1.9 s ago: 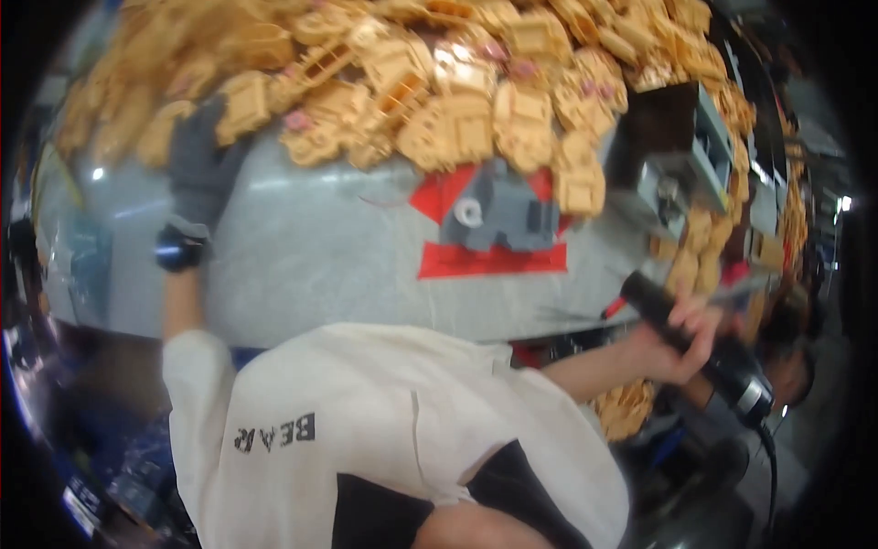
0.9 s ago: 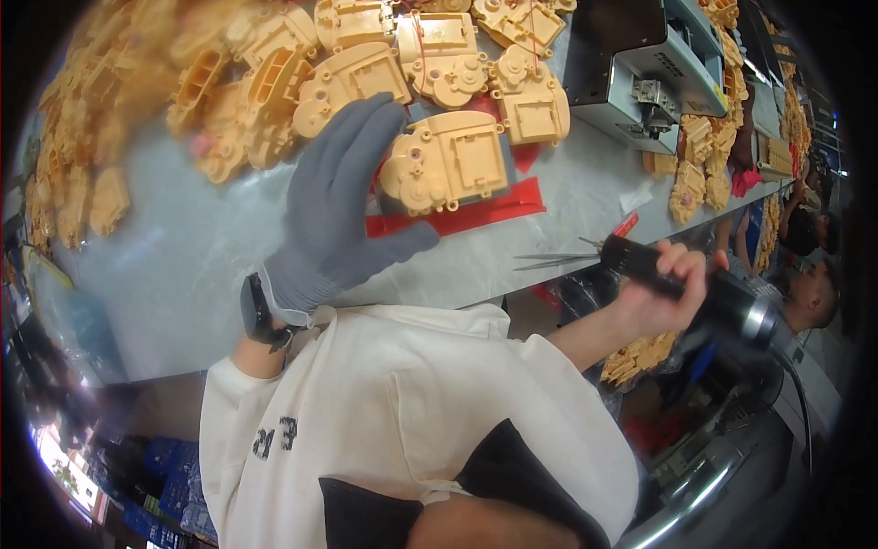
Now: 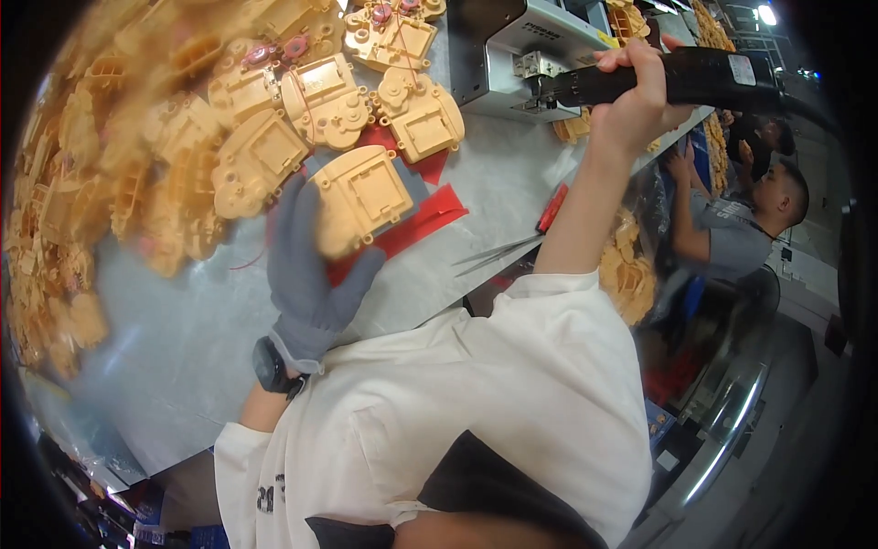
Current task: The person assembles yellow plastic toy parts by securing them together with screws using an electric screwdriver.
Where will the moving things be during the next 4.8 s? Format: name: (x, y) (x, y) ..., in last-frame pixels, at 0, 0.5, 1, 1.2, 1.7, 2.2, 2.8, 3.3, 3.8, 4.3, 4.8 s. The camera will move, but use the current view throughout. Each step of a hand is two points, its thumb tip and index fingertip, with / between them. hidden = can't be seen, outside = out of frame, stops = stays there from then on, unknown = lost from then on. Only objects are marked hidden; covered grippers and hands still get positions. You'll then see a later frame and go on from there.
black electric screwdriver: (665, 80) (680, 87) (607, 252) (563, 249) (486, 242) (714, 178) (485, 319) (371, 307) (475, 268) (669, 123) (427, 161)
left hand: (369, 251)/(311, 187) (369, 244)/(310, 182) (370, 246)/(314, 181) (371, 248)/(315, 183) (369, 248)/(324, 180) (356, 244)/(318, 189) (370, 247)/(316, 179) (365, 252)/(337, 193) (361, 251)/(329, 192) (359, 248)/(313, 189) (365, 246)/(312, 181)
right hand: (639, 47)/(665, 40) (652, 52)/(687, 46) (574, 240)/(665, 122) (508, 244)/(600, 127) (445, 238)/(486, 145) (703, 141)/(716, 109) (482, 357)/(546, 266) (353, 317)/(360, 250) (435, 284)/(489, 200) (636, 90)/(676, 69) (352, 159)/outside

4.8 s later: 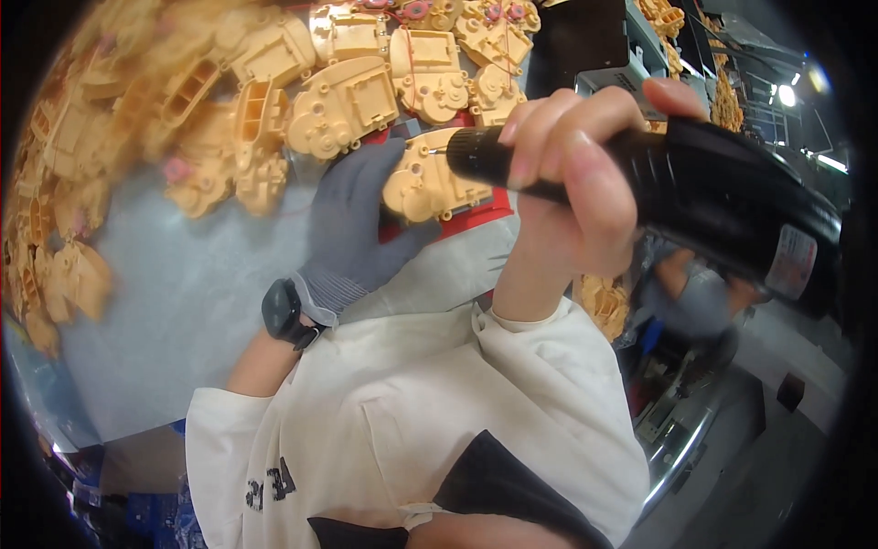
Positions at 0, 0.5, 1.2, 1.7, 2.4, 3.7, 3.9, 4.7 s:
black electric screwdriver: (645, 181) (599, 78) (682, 293) (647, 237) (637, 249) (624, 252) (628, 251) (705, 159)
yellow plastic toy housing: (436, 177) (437, 163) (484, 247) (154, 467) hidden hidden hidden hidden
yellow plastic toy housing: (82, 279) (82, 279) (82, 279) (82, 279) (93, 281) (446, 167) (447, 177) (459, 182)
left hand: (428, 224)/(399, 144) (427, 207)/(402, 126) (440, 251)/(441, 182) (167, 472)/(147, 470) (105, 283)/(74, 245) (408, 233)/(400, 166) (413, 242)/(390, 181) (432, 228)/(431, 160)
right hand: (579, 150)/(646, 46) (485, 65)/(542, 24) (704, 290)/(722, 272) (668, 229)/(662, 228) (651, 240)/(662, 219) (633, 245)/(646, 218) (636, 242)/(648, 217) (692, 125)/(715, 127)

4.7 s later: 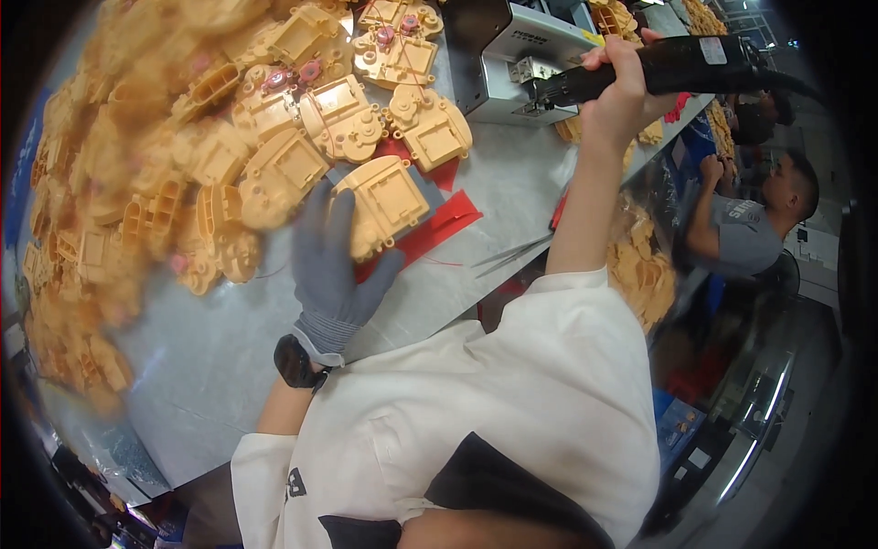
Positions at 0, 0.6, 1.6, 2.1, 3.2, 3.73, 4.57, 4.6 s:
black electric screwdriver: (645, 71) (636, 61) (531, 200) (499, 182) (466, 267) (408, 272) (640, 58) (639, 60)
right hand: (610, 41)/(640, 31) (605, 31)/(637, 22) (473, 202)/(507, 100) (440, 195)/(473, 116) (428, 293)/(459, 172) (354, 287)/(368, 227) (596, 32)/(626, 11) (597, 40)/(626, 17)

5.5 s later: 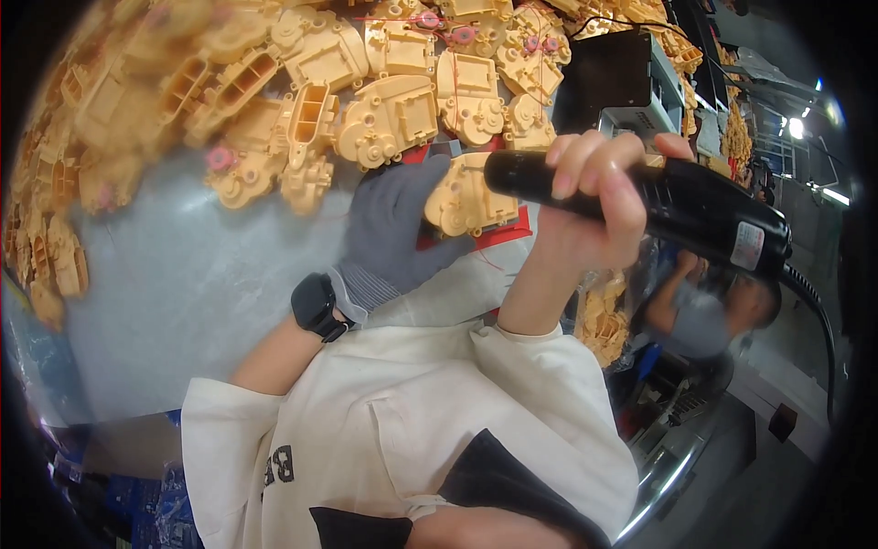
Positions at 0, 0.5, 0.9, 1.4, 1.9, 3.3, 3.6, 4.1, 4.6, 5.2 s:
black electric screwdriver: (642, 196) (642, 223) (642, 227) (635, 223) (662, 217) (655, 216) (687, 276) (655, 254) (647, 298) (644, 293)
yellow plastic toy housing: (471, 195) (472, 191) (474, 192) (474, 193) (469, 191) (456, 211) (192, 428) hidden hidden hidden
yellow plastic toy housing: (309, 144) (309, 144) (309, 144) (309, 144) (309, 144) (309, 144) (309, 144) (305, 147) (279, 146) (489, 191)
yellow plastic toy housing: (387, 119) (387, 119) (387, 119) (387, 119) (387, 119) (387, 119) (387, 119) (387, 119) (373, 138) (354, 154)
left hand: (455, 238)/(442, 160) (455, 227)/(440, 167) (441, 215)/(440, 196) (441, 215)/(442, 196) (455, 227)/(433, 160) (435, 232)/(395, 166) (191, 429)/(174, 419) (312, 191)/(248, 143) (264, 177)/(241, 157) (468, 218)/(457, 135)
right hand: (616, 183)/(675, 121) (636, 217)/(699, 147) (629, 229)/(696, 146) (623, 222)/(687, 139) (655, 211)/(713, 140) (666, 205)/(684, 163) (693, 257)/(698, 247) (660, 244)/(673, 213) (650, 286)/(663, 269) (648, 282)/(664, 262)

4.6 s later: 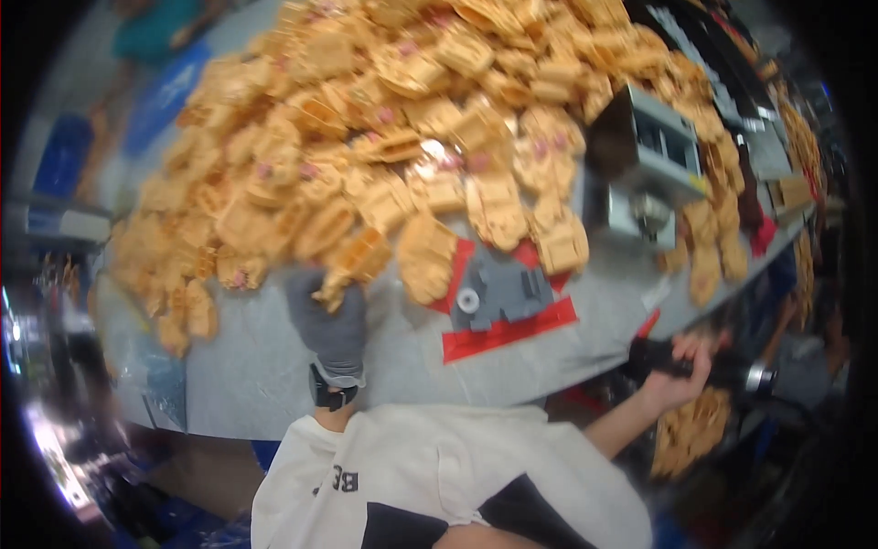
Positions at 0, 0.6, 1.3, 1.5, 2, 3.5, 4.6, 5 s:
black electric screwdriver: (702, 366) (691, 361) (735, 223) (680, 352) (619, 320) (562, 361) (756, 296) (712, 264)
yellow plastic toy housing: (353, 265) (508, 288) stops
yellow plastic toy housing: (427, 257) (408, 268) stops
left hand: (351, 283)/(335, 269) (507, 313)/(487, 248) (510, 331)/(484, 272) (504, 327)/(487, 268) (499, 335)/(488, 275) (505, 332)/(492, 271) (507, 331)/(491, 274) (503, 328)/(478, 266)
right hand: (703, 353)/(719, 331) (693, 349)/(712, 323) (709, 214)/(730, 199) (657, 339)/(711, 273) (580, 310)/(619, 261) (537, 367)/(577, 297) (747, 274)/(767, 239) (692, 249)/(717, 217)

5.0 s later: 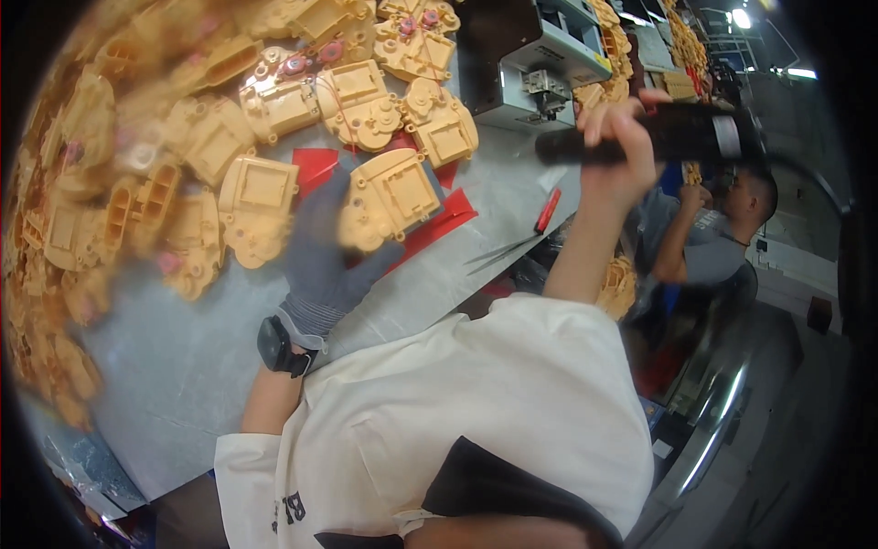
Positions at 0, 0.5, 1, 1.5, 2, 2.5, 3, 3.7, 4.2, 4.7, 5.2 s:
black electric screwdriver: (649, 139) (507, 129) (442, 123) (619, 228) (607, 206) (589, 199) (605, 232) (603, 228) (602, 225) (624, 224) (649, 91)
yellow plastic toy housing: (388, 199) (392, 200) (382, 199) (396, 197) (182, 453) hidden hidden hidden hidden hidden hidden
yellow toy housing with pink gear: (86, 295) (86, 295) (86, 295) (86, 295) (86, 295) (86, 295) (346, 247) (385, 192) (384, 201) (400, 192) (382, 200)
left hand: (393, 243)/(343, 175) (399, 242)/(345, 174) (406, 238)/(346, 160) (393, 217)/(344, 154) (201, 458)/(169, 458) (157, 357)/(112, 352) (319, 263)/(295, 208) (364, 207)/(360, 160) (304, 212)/(299, 165) (427, 216)/(391, 139) (385, 253)/(339, 188)
right hand: (624, 121)/(650, 90) (434, 124)/(472, 6) (367, 129)/(415, 32) (639, 219)/(671, 163) (630, 195)/(645, 158) (605, 187)/(607, 159) (616, 220)/(629, 193) unknown

